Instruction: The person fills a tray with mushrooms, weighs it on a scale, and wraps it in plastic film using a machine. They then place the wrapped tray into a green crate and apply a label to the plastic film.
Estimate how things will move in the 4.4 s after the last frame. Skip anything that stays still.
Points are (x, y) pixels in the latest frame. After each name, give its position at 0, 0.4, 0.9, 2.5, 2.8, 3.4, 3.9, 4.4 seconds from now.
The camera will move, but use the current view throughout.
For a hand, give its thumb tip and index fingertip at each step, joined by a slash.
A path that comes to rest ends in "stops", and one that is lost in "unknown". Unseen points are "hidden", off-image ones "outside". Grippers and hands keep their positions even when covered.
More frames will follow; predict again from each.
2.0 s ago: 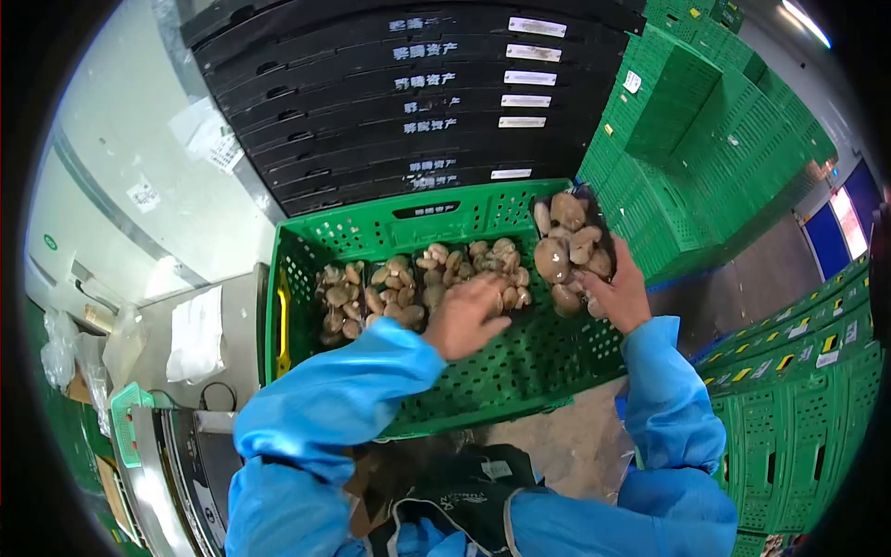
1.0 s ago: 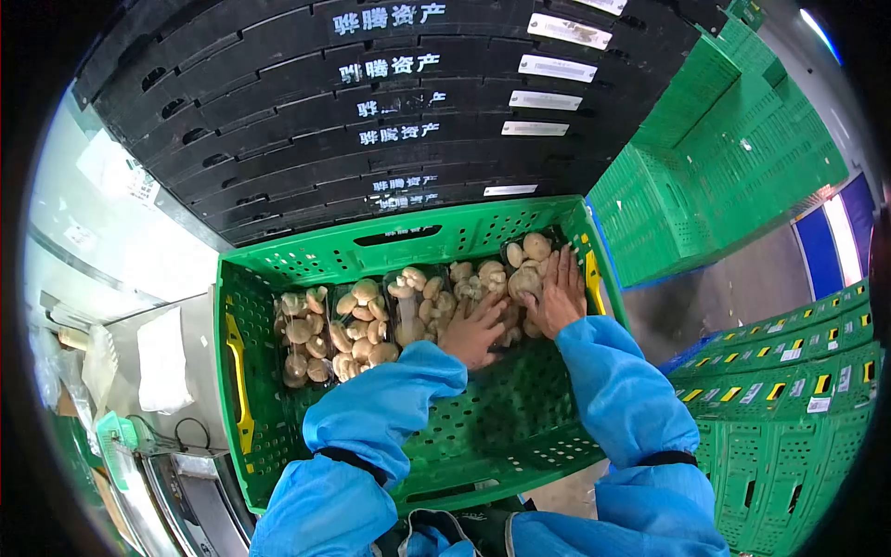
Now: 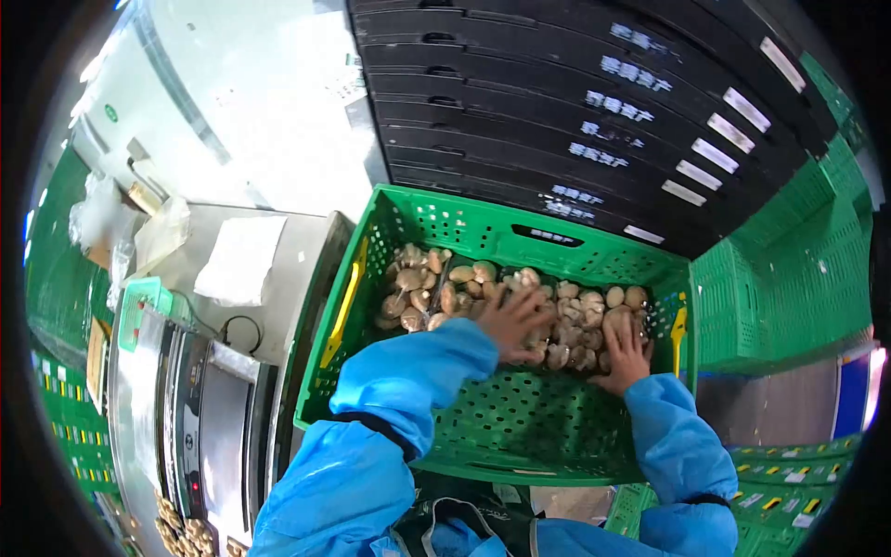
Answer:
wrapped tray of mushrooms: (625, 324) (633, 323) (642, 317) (641, 321) (640, 322) (624, 338) hidden hidden
left hand: (538, 358)/(552, 312) (528, 356)/(538, 311) (455, 335)/(447, 282) (567, 374)/(591, 332) (564, 372)/(591, 333) (534, 398)/(558, 356) outside outside
right hand: (598, 373)/(612, 321) (618, 360)/(608, 334) (621, 358)/(615, 338) (624, 368)/(615, 343) (626, 367)/(615, 343) (604, 366)/(610, 322) (271, 490)/(270, 458) (245, 551)/(240, 535)

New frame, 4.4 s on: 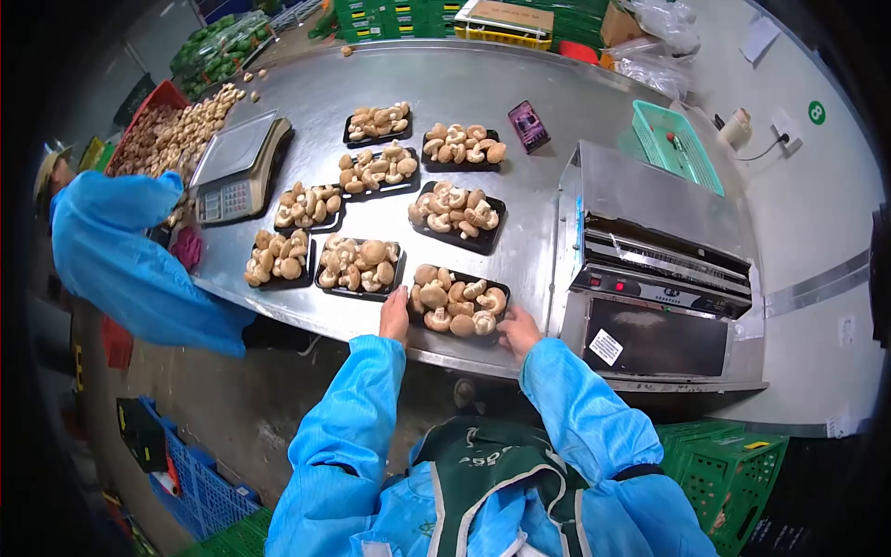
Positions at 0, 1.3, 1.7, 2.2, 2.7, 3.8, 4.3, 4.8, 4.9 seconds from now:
black tray of mushrooms: (458, 302) (671, 210) (671, 210) (671, 210) (672, 213) (658, 345) (647, 382) (649, 474) (669, 475)
clear plastic film sheet: hidden (690, 254) (687, 262) (704, 171) (673, 202) (668, 338) (655, 379) (666, 466) (687, 465)
left hand: (402, 287)/(406, 286) (629, 225)/(642, 214) (643, 242)/(652, 237) (650, 129)/(682, 124) (644, 179)/(647, 177) (617, 311)/(613, 325) (647, 334)/(650, 330) (688, 445)/(691, 446) (678, 444)/(681, 450)
right hand: (498, 326)/(503, 306) (739, 270)/(732, 254) (726, 264)/(725, 258) (739, 190)/(733, 170) (708, 210)/(699, 200) (714, 350)/(706, 359) (662, 383)/(661, 377) (669, 445)/(660, 438) (742, 426)/(745, 393)

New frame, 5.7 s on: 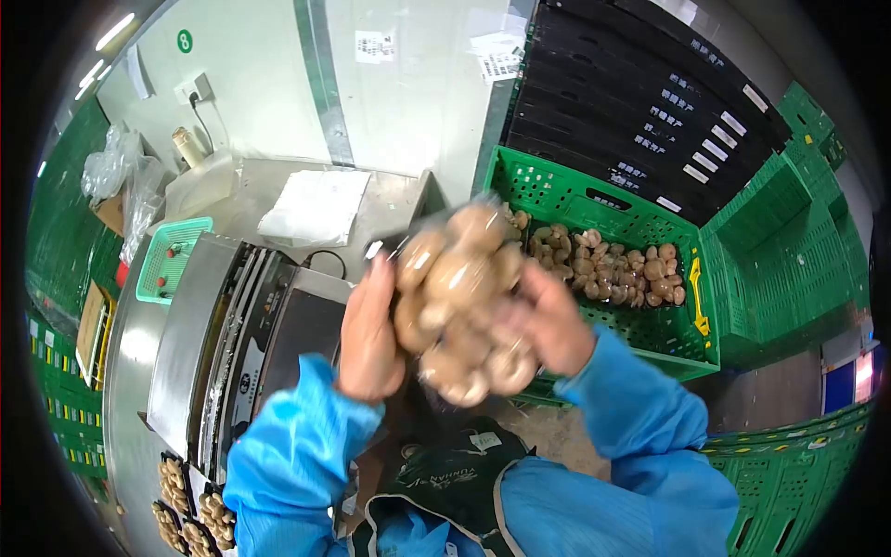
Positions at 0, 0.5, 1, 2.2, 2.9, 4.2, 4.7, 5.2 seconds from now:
black tray of mushrooms: (462, 302) (505, 292) (501, 295) (517, 313) stops
clear plastic film sheet: (462, 302) (504, 295) (497, 299) hidden hidden hidden hidden hidden
left hand: (378, 257)/(421, 246) (368, 278)/(377, 271) (535, 237)/(537, 216) (520, 284)/(521, 246) unknown
right hand: (493, 305)/(482, 262) (512, 281)/(510, 283) (501, 294)/(494, 290) (560, 277)/(551, 285) (575, 268)/(571, 260) (597, 270)/(605, 266) (590, 268)/(608, 264) (590, 265)/(599, 266)

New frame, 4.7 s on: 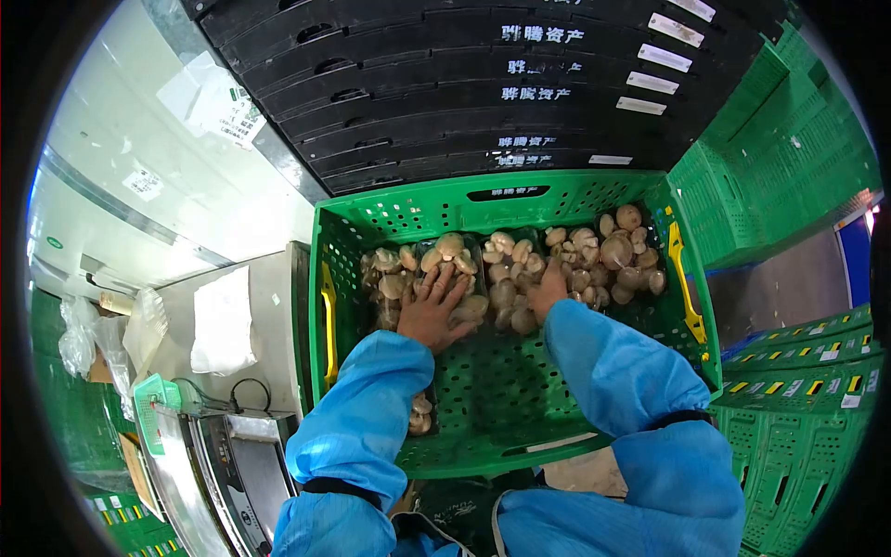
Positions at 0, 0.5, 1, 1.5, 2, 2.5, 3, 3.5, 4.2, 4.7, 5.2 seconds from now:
wrapped tray of mushrooms: (578, 267) (578, 267) (578, 267) (578, 267) (575, 266) (557, 271) (559, 266) (564, 264) (565, 270) stops
wrapped tray of mushrooms: (514, 281) (511, 280) (506, 278) (506, 278) (511, 279) (509, 276) (506, 272) (508, 269) (507, 265) (507, 265) (512, 277)
left hand: (472, 325)/(464, 280) (476, 324)/(468, 278) (512, 340)/(515, 280) (505, 333)/(496, 275) (502, 332)/(493, 276) unknown
right hand: (522, 283)/(548, 262) (521, 277)/(538, 265) (517, 275)/(539, 260) (519, 291)/(533, 280) (564, 323)/(561, 280) (548, 318)/(546, 284) (565, 319)/(547, 284) (565, 315)/(551, 286) (620, 303)/(632, 257) (606, 310)/(625, 263) (605, 310)/(608, 266)

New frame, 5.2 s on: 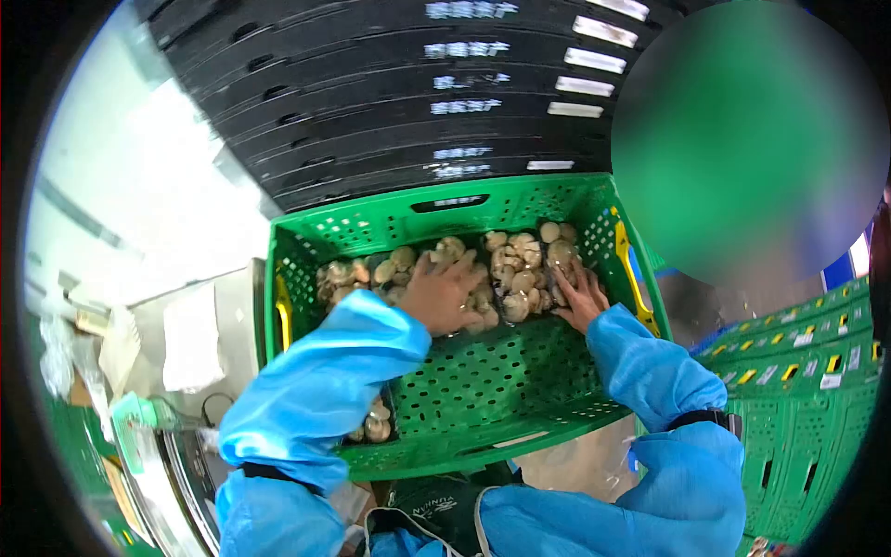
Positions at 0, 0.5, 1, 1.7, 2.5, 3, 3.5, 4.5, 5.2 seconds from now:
black tray of mushrooms: hidden hidden outside outside (184, 554) (182, 528) (182, 528) (182, 528) (249, 551)
clear plastic film sheet: hidden hidden hidden hidden hidden (204, 547) (205, 547) (181, 520) (243, 552)
left hand: (479, 320)/(480, 271) (227, 472)/(201, 425) outside outside outside outside outside (193, 553)/(180, 541) outside
right hand: (556, 311)/(555, 268) (565, 319)/(556, 281) (252, 507)/(241, 498) outside (173, 532)/(163, 519) (171, 480)/(170, 493) (166, 494)/(166, 497) (160, 484)/(156, 491) (212, 498)/(218, 503)

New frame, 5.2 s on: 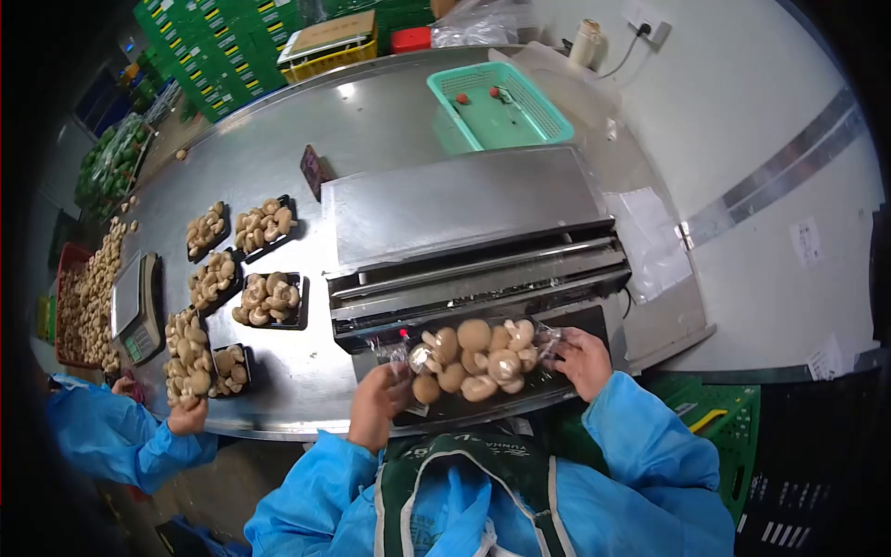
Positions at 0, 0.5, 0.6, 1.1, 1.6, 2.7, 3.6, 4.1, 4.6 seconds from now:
black tray of mushrooms: (472, 362) (482, 404) (488, 413) (459, 478) (426, 555) (644, 493) (648, 485) hidden hidden
black tray of mushrooms: (188, 365) (188, 365) (188, 365) (188, 365) (188, 365) (188, 365) (188, 365) (188, 365) (257, 393)
clear plastic film sheet: (472, 356) (477, 395) (483, 407) (462, 476) (427, 555) (645, 493) (648, 485) hidden hidden
left hand: (382, 369)/(402, 369) (379, 385)/(379, 400) (395, 384)/(387, 390) (459, 462)/(460, 455) (452, 551)/(500, 537) (615, 493)/(608, 474) (569, 494)/(569, 480) (246, 400)/(244, 389) (256, 377)/(267, 372)
right hand: (571, 334)/(556, 334) (580, 379)/(575, 388) (580, 398)/(574, 406) (468, 477)/(468, 464) outside/(415, 526) (656, 505)/(649, 494) (651, 511)/(647, 513) (349, 454)/(348, 427) (318, 398)/(325, 374)

